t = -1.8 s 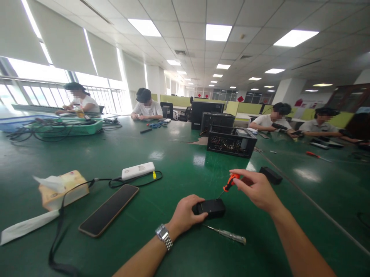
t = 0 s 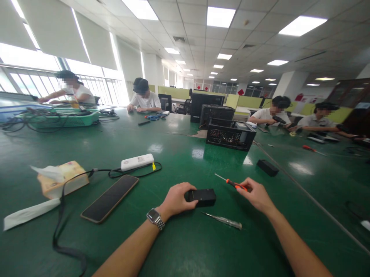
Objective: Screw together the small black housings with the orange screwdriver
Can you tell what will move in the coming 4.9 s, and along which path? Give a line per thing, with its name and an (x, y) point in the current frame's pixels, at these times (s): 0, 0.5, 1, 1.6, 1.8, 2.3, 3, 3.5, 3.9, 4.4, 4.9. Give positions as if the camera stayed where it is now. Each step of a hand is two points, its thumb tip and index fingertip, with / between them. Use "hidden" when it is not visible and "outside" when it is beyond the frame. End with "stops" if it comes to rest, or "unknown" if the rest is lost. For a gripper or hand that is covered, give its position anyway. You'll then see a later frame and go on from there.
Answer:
orange-handled screwdriver: (234, 184) (227, 191) (227, 191) (227, 191) (227, 191) (227, 191) (227, 191) (227, 191) (227, 191) (227, 191) (230, 184)
clear-handled tester screwdriver: (225, 221) (219, 222) (229, 208) (209, 204) (210, 211) (216, 220) (215, 222) stops
small black housing: (202, 198) (202, 196) (202, 197) (203, 195) (204, 195) (202, 196) (303, 191) (300, 199) stops
small black housing: (268, 167) (268, 167) (268, 167) (268, 167) (268, 167) (268, 167) (268, 167) (268, 167) (264, 165) (207, 191) (200, 192)
left hand: (196, 202)/(197, 192) (198, 199)/(196, 192) (198, 199)/(196, 192) (201, 202)/(198, 193) (200, 203)/(197, 195) (200, 202)/(196, 193) (194, 192)/(197, 186) (195, 193)/(199, 190) (196, 194)/(199, 190) (201, 201)/(199, 177) (197, 197)/(196, 187)
right hand: (238, 186)/(240, 187) (226, 226)/(227, 222) (232, 210)/(236, 214) (210, 208)/(211, 211) (210, 209)/(214, 214) (220, 219)/(222, 217) (296, 186)/(306, 189) (264, 174)/(280, 171) (267, 168)/(274, 169) (220, 196)/(217, 187) (235, 189)/(231, 187)

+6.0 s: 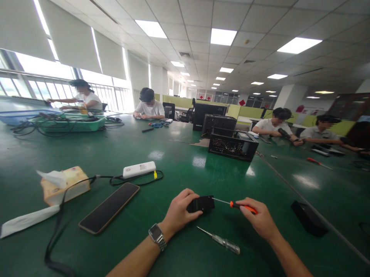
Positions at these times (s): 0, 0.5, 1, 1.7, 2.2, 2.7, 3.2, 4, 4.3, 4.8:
orange-handled screwdriver: (236, 205) (235, 201) (232, 210) (230, 212) (230, 215) (228, 211) (230, 207) stops
clear-handled tester screwdriver: (220, 240) (220, 240) (220, 240) (220, 240) (220, 240) (220, 240) (220, 240) (225, 219) (223, 228) (230, 245)
left hand: (200, 212)/(201, 200) (200, 213)/(201, 200) (200, 212)/(201, 199) (199, 212)/(200, 200) (200, 212)/(201, 200) (198, 209)/(197, 197) (195, 206)/(194, 198) (197, 205)/(195, 198) (204, 214)/(203, 205) (204, 216)/(203, 205)
right hand: (242, 206)/(236, 206) (245, 204)/(246, 201) (242, 209)/(241, 208) (239, 215)/(237, 212) (236, 218)/(234, 218) (239, 216)/(232, 210) (235, 211)/(234, 208) (225, 220)/(227, 228) (218, 221)/(222, 232) (227, 245)/(233, 252)

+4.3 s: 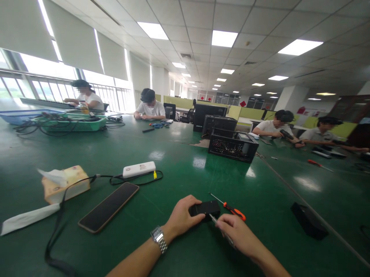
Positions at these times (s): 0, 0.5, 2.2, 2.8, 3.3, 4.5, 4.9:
orange-handled screwdriver: (230, 209) (230, 209) (230, 209) (232, 214) (243, 198) (234, 209) (234, 209)
clear-handled tester screwdriver: (221, 229) (228, 245) (224, 234) stops
small black housing: (309, 220) (309, 220) (292, 211) (213, 208) (204, 202) stops
small black housing: (205, 210) (205, 209) (282, 189) stops
left hand: (202, 214)/(202, 205) (203, 216)/(201, 205) (196, 206)/(199, 201) (205, 216)/(207, 193) (198, 210)/(201, 198) stops
right hand: (217, 221)/(220, 232) (225, 246)/(231, 253) (287, 205)/(294, 204) (233, 215)/(232, 212) (254, 200)/(249, 197) (246, 209)/(242, 208) (246, 210)/(242, 210)

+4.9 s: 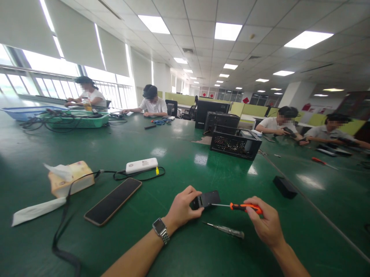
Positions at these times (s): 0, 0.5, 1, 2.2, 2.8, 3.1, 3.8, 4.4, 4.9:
orange-handled screwdriver: (237, 206) (237, 206) (238, 207) (239, 193) (230, 204) stops
clear-handled tester screwdriver: (225, 229) (225, 229) (225, 229) (225, 229) (223, 232) (227, 219) (230, 218) (220, 219) (216, 224)
right hand: (249, 207)/(245, 207) (250, 207)/(245, 207) (249, 207)/(245, 206) (248, 198)/(245, 196) (228, 236)/(229, 231) (230, 222)/(233, 229) (231, 220)/(234, 226) (219, 219)/(222, 227) (213, 224)/(218, 229)

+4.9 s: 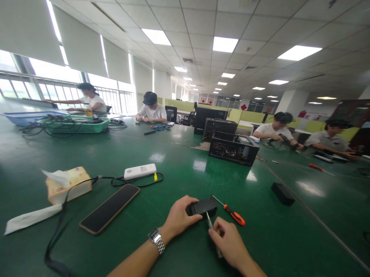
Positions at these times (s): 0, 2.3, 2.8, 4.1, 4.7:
orange-handled screwdriver: (230, 212) (230, 212) (230, 212) (241, 214) (237, 207)
clear-handled tester screwdriver: (213, 231) (218, 244) stops
small black housing: (203, 207) (308, 222) stops
small black housing: (283, 193) (276, 192) (211, 207) (204, 212) (202, 211)
left hand: (200, 217)/(199, 204) (207, 235)/(208, 222) (207, 236)/(203, 227) (202, 220)/(202, 204) (200, 220)/(201, 204)
right hand: (211, 232)/(216, 237) (279, 195)/(285, 195) (220, 215)/(216, 207) (249, 212)/(247, 212) (250, 213)/(246, 204)

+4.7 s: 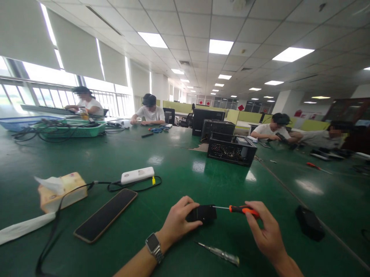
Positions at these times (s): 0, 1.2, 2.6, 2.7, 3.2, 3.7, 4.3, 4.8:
orange-handled screwdriver: (236, 209) (230, 216) (225, 224) (224, 225) (219, 226) (218, 230) (215, 207) (217, 208)
right hand: (250, 215)/(245, 206) (243, 221)/(240, 214) (239, 236)/(231, 222) (236, 236)/(231, 223) (235, 239)/(226, 226) (224, 239)/(223, 229) (217, 206)/(219, 206) (214, 206)/(228, 213)

